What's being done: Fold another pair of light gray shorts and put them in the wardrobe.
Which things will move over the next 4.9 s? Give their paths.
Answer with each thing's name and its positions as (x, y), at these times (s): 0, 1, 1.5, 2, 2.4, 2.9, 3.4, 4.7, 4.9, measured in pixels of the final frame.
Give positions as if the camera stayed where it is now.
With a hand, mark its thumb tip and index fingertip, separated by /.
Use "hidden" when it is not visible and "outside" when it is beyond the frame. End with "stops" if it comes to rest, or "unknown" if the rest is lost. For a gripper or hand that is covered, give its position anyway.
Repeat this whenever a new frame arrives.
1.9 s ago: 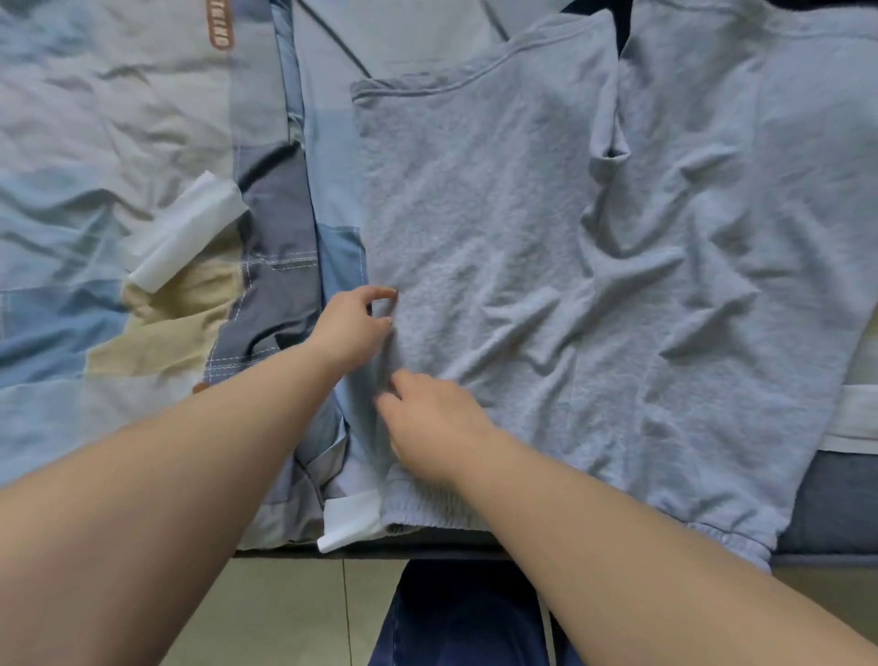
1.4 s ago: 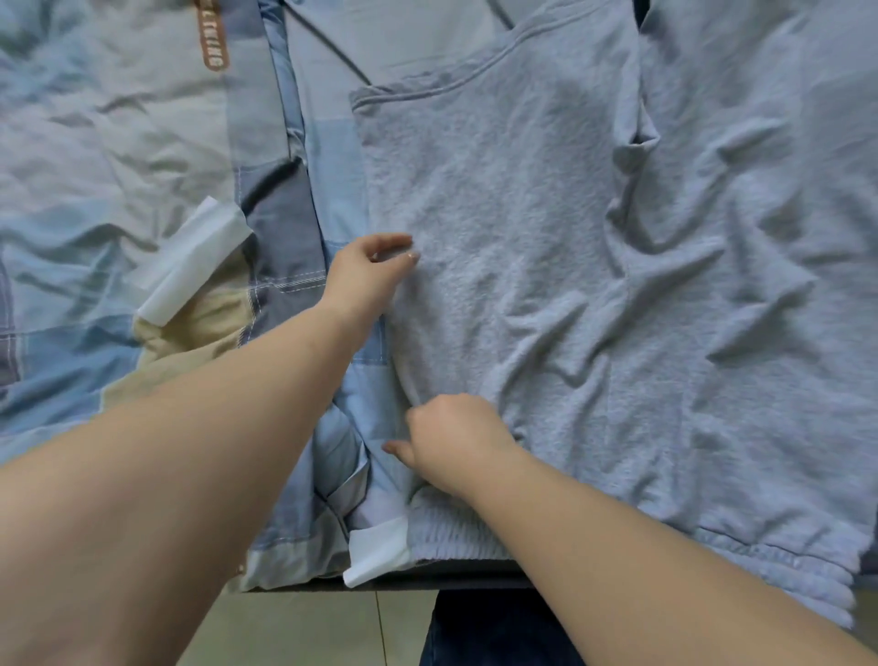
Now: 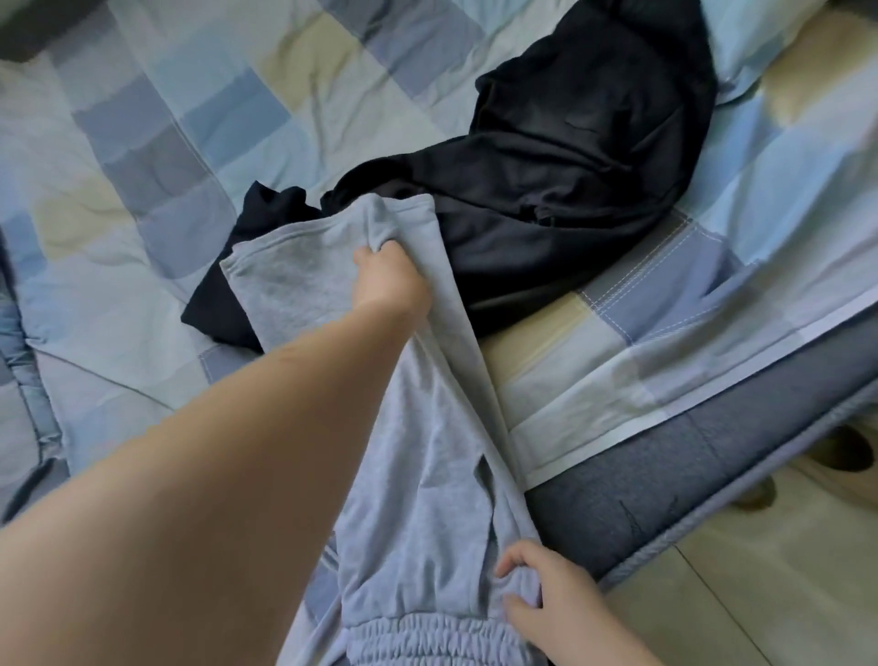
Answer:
light gray shorts: (418, 439) (401, 411) (409, 445) (409, 468) (404, 408) (407, 404) (391, 423) hidden hidden
left hand: (405, 276)/(389, 251) (377, 562)/(366, 570) (389, 636)/(388, 637) (320, 531)/(328, 507) (284, 390)/(296, 394) (336, 406)/(322, 399) (286, 427)/(271, 385) unknown
right hand: (500, 590)/(494, 587) (513, 574)/(515, 578) (522, 625)/(521, 634) (497, 469)/(489, 457) (452, 327)/(448, 323) (432, 367)/(454, 356) (432, 369)/(437, 340) unknown

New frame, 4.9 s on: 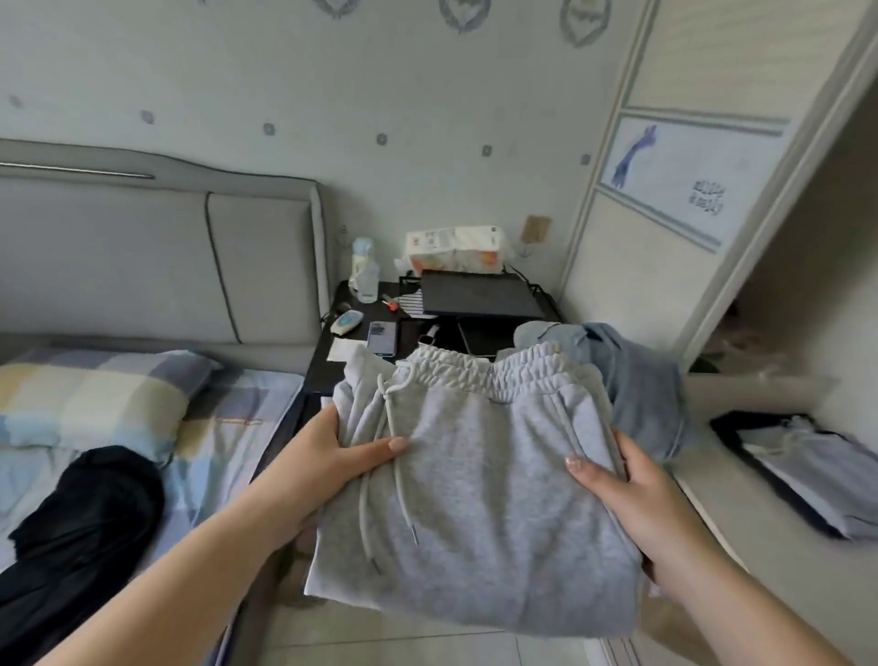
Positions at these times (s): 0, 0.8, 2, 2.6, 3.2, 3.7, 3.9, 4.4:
light gray shorts: (477, 492) outside outside (847, 460) (851, 455) (850, 461) (852, 462) (870, 436)
left hand: (415, 452)/(392, 415) (822, 412)/(780, 400) (860, 380)/(842, 371) (827, 427)/(823, 414) (831, 464)/(848, 450) (838, 452)/(838, 441) (840, 464)/(835, 438) (836, 413)/(847, 408)
right hand: (558, 452)/(568, 427) outside outside outside (853, 463)/(867, 452) unknown

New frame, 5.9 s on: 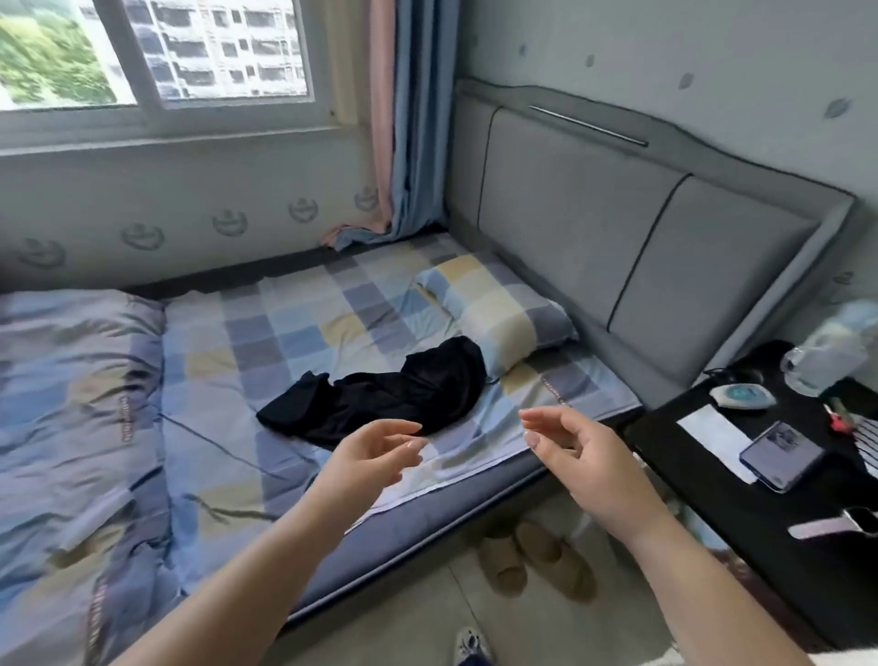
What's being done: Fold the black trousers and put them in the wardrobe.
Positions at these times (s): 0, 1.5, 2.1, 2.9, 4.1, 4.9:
black trousers: (377, 398) (377, 398) (390, 388) (385, 352) (268, 314) (271, 263)
left hand: (421, 442)/(424, 430) (377, 427)/(375, 428) (442, 385)/(430, 359) (395, 305)/(398, 304) (205, 289)/(201, 271) (86, 98)/(119, 84)
right hand: (525, 435)/(517, 417) (433, 405)/(442, 404) (434, 370)/(436, 367) (449, 359)/(457, 371) (239, 172)/(226, 164) (310, 204)/(314, 191)

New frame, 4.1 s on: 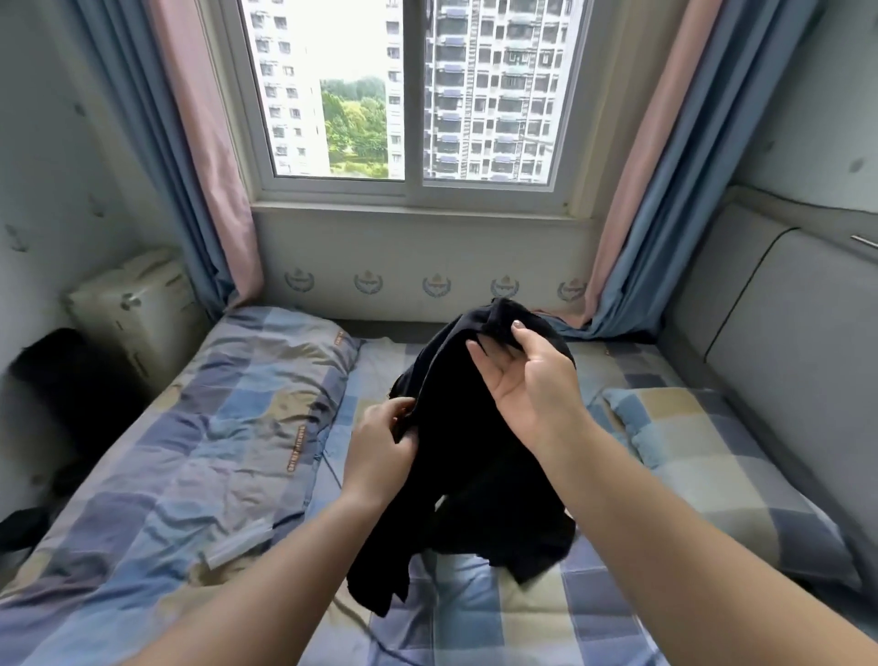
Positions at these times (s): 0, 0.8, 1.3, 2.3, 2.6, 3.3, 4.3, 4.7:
black trousers: (464, 460) (498, 392) (467, 365) (354, 417) (421, 352) (783, 245) (243, 548) (176, 592)
left hand: (414, 427)/(417, 402) (384, 222)/(419, 213) (360, 150)/(390, 132) (23, 202)/(64, 192) (167, 166)/(147, 194) (572, 65)/(566, 59) (33, 618)/(29, 625) outside
right hand: (505, 326)/(495, 317) (567, 363)/(570, 338) (586, 367)/(601, 358) (488, 309)/(471, 303) (567, 164)/(570, 155) outside (248, 393)/(232, 394) (151, 457)/(134, 457)

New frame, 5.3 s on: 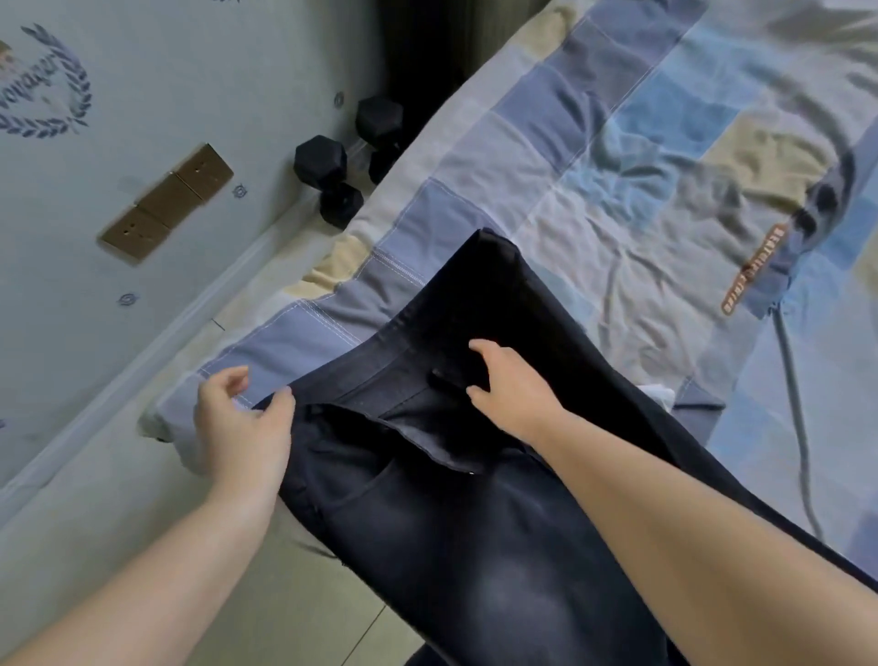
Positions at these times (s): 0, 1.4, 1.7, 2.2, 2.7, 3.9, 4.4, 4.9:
black trousers: (535, 529) (626, 560) (654, 593) (773, 568) outside (768, 548) (670, 611) (647, 595)
left hand: (281, 389)/(255, 370) (635, 460)/(646, 463) (674, 469)/(663, 434) (796, 420)/(794, 381) outside outside outside outside
right hand: (471, 388)/(470, 344) (694, 544)/(677, 517) (814, 612)/(813, 587) outside outside outside outside outside

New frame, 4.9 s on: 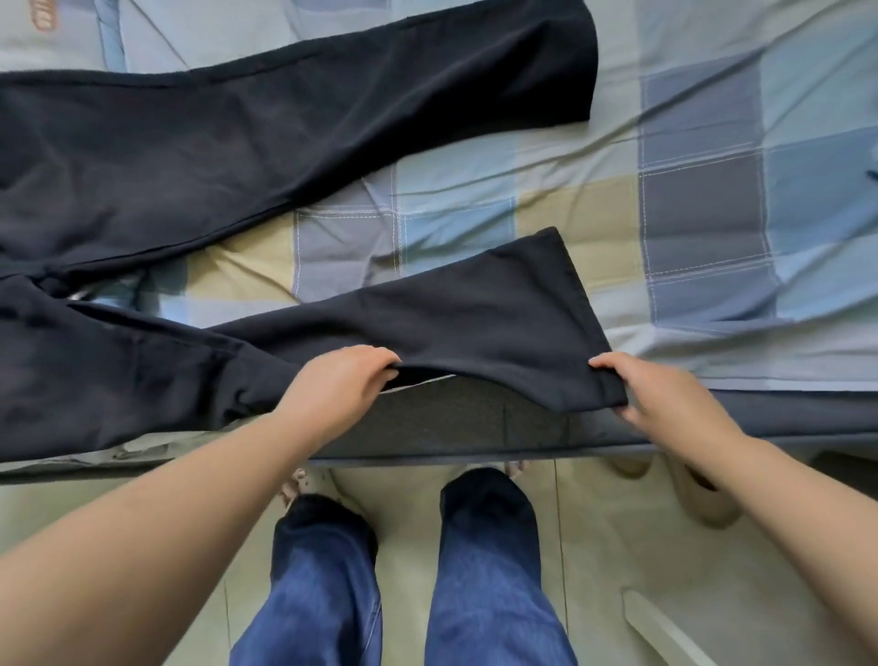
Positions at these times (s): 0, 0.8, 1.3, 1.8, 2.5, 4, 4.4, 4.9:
black trousers: (233, 316) (239, 270) (239, 270) (239, 270) (199, 256) (157, 201) (198, 190) (198, 190)
left hand: (394, 366)/(399, 358) (449, 267)/(443, 229) (366, 378)/(364, 360) (43, 403)/(65, 396) outside outside outside (21, 193)/(23, 169)
right hand: (616, 404)/(592, 361) (638, 276)/(655, 267) (432, 380)/(423, 370) (147, 419)/(144, 408) (32, 431)/(52, 435) outside outside/(19, 93) (110, 157)/(101, 143)

